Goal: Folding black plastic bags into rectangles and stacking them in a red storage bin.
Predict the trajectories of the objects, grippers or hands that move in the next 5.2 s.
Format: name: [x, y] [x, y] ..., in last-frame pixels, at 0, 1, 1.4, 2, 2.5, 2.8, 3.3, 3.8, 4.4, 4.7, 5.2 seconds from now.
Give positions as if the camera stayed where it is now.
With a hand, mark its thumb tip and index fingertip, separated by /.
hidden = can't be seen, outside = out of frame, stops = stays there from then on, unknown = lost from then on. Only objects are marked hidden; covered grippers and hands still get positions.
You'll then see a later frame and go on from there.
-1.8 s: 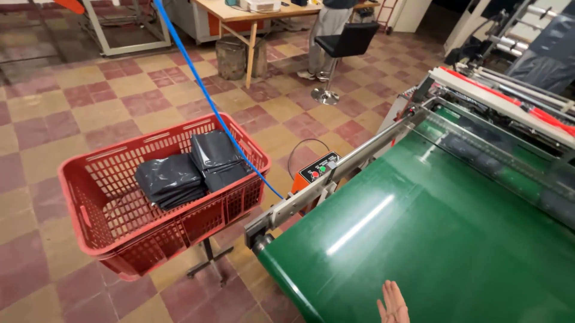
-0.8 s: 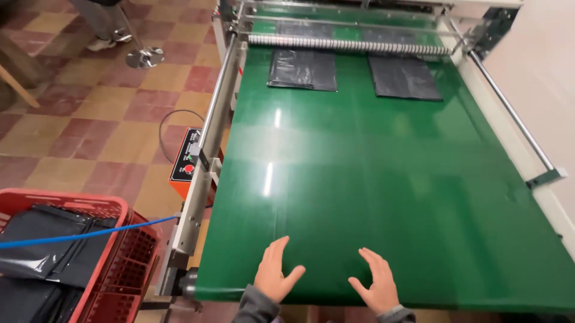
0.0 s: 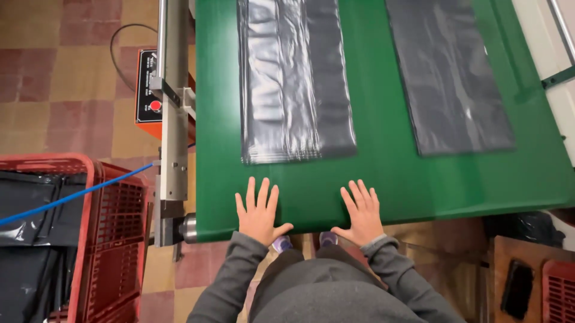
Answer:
black plastic bag: [296, 76] [305, 156] [305, 135] [301, 142] [301, 147] [303, 162] [301, 170] [292, 169] [314, 178] [318, 179] [286, 177]
black plastic bag: [451, 72] [451, 72] [451, 72] [451, 72] [451, 72] [451, 72] [451, 72] [451, 72] [451, 72] [451, 72] [482, 143]
left hand: [290, 227]/[274, 187] [260, 251]/[263, 238] [239, 108]/[254, 112] [256, 183]/[246, 183] [315, 158]/[308, 142] [221, 138]/[261, 140] [289, 157]/[274, 134] [272, 202]/[256, 160] [289, 158]/[302, 178] [309, 169]/[293, 172] [438, 240]/[463, 230]
right hand: [331, 230]/[342, 188] [376, 222]/[363, 213] [357, 101]/[360, 97] [342, 107]/[347, 98] [332, 114]/[332, 100] [358, 165]/[350, 158] [340, 184]/[340, 177] [317, 159]/[335, 129] [329, 196]/[327, 198] [339, 190]/[332, 193] [460, 234]/[448, 221]

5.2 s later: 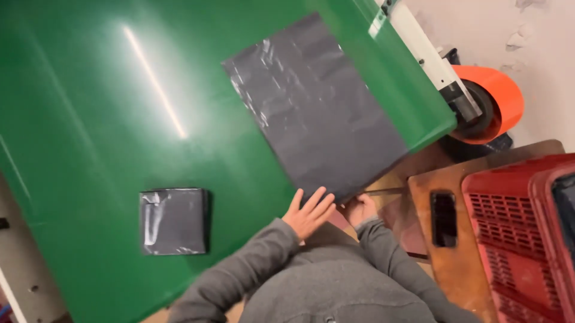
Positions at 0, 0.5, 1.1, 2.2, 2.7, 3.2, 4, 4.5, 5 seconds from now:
black plastic bag: [173, 222] [173, 222] [173, 222] [173, 222] [173, 222] [173, 222] [206, 192] [227, 184] [302, 213]
black plastic bag: [314, 112] [298, 88] [296, 103] [300, 117] [314, 139] [329, 133] [208, 182] [235, 172] [306, 201]
left hand: [318, 221]/[332, 203] [275, 153]/[274, 119] [238, 83]/[233, 83] [271, 140]/[248, 123] [311, 160]/[307, 158] [303, 120]/[294, 120] [164, 198]/[153, 197] [195, 187]/[178, 182] [282, 227]/[282, 218]
right hand: [356, 194]/[344, 186] [329, 79]/[309, 77] [285, 39]/[279, 25] [329, 122]/[322, 116] [321, 174]/[305, 168] [341, 144]/[334, 137] [213, 196]/[209, 178] [228, 188]/[229, 153] [298, 214]/[295, 193]

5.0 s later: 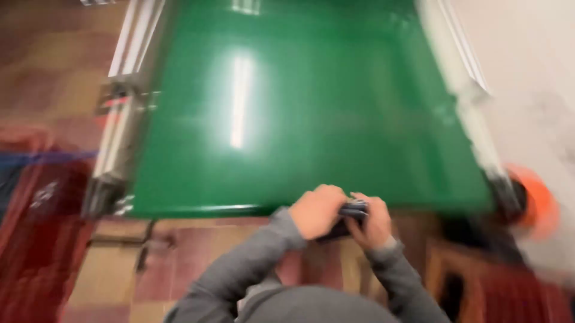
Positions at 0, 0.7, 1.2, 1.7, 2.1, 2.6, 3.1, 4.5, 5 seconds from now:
black plastic bag: [346, 218] outside outside hidden hidden hidden hidden hidden hidden
black plastic bag: [349, 214] outside outside hidden hidden hidden hidden hidden hidden
black plastic bag: hidden hidden hidden [242, 123] [215, 110] [217, 105] [250, 109] [261, 103] [268, 117]
left hand: [339, 213]/[341, 206] [470, 291]/[490, 275] [430, 287]/[440, 277] [297, 236]/[294, 212] [232, 204]/[222, 179] [232, 201]/[221, 178] [209, 188]/[210, 182] [198, 92]/[236, 100] [233, 143]/[226, 122]
right hand: [348, 214]/[357, 194] outside outside [422, 292]/[419, 279] [290, 156]/[289, 162] [276, 154]/[297, 142] [328, 175]/[316, 186] [294, 103]/[288, 95] [301, 139]/[295, 132]

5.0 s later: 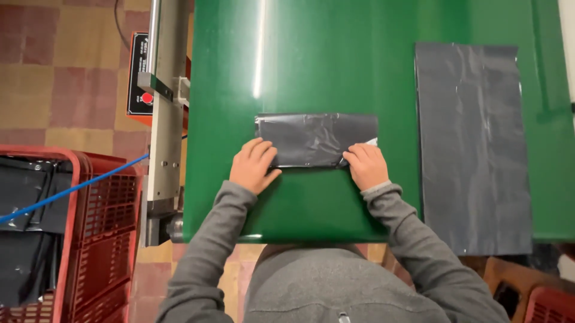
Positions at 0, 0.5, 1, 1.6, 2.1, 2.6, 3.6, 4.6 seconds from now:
black plastic bag: [316, 140] [324, 157] [338, 149] [309, 146] stops
black plastic bag: [473, 148] [473, 148] [473, 148] [453, 141] [437, 128] [433, 125] [450, 148] [470, 172]
left hand: [274, 163]/[267, 141] [313, 173]/[308, 176] [316, 137]/[303, 133] [417, 241]/[428, 236] [405, 81]/[398, 76] [396, 79]/[383, 69] [416, 173]/[409, 148] [461, 153]/[453, 144]
right hand: [351, 160]/[346, 153] [320, 194]/[311, 183] [354, 179]/[354, 177] [433, 253]/[439, 244] [513, 94]/[519, 79] [466, 79]/[474, 62] [481, 178]/[480, 170] [468, 192]/[472, 195]

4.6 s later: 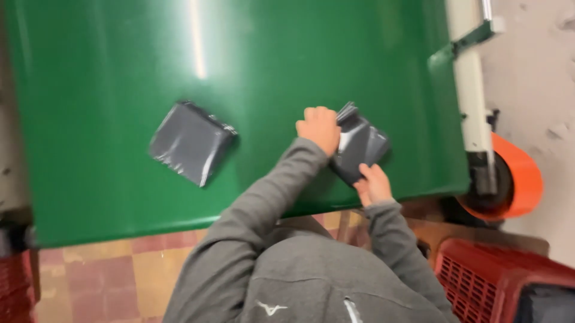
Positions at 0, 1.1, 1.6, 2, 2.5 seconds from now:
black plastic bag: [191, 144] [232, 145] [400, 253] outside [520, 316]
black plastic bag: [359, 146] [247, 147] [409, 258] outside outside
left hand: [341, 130]/[332, 122] [224, 141]/[210, 133] [429, 276]/[454, 272] [424, 234]/[437, 218] [406, 269]/[411, 258]
right hand: [363, 165]/[367, 168] [266, 172]/[291, 135] [441, 292]/[468, 278] outside outside

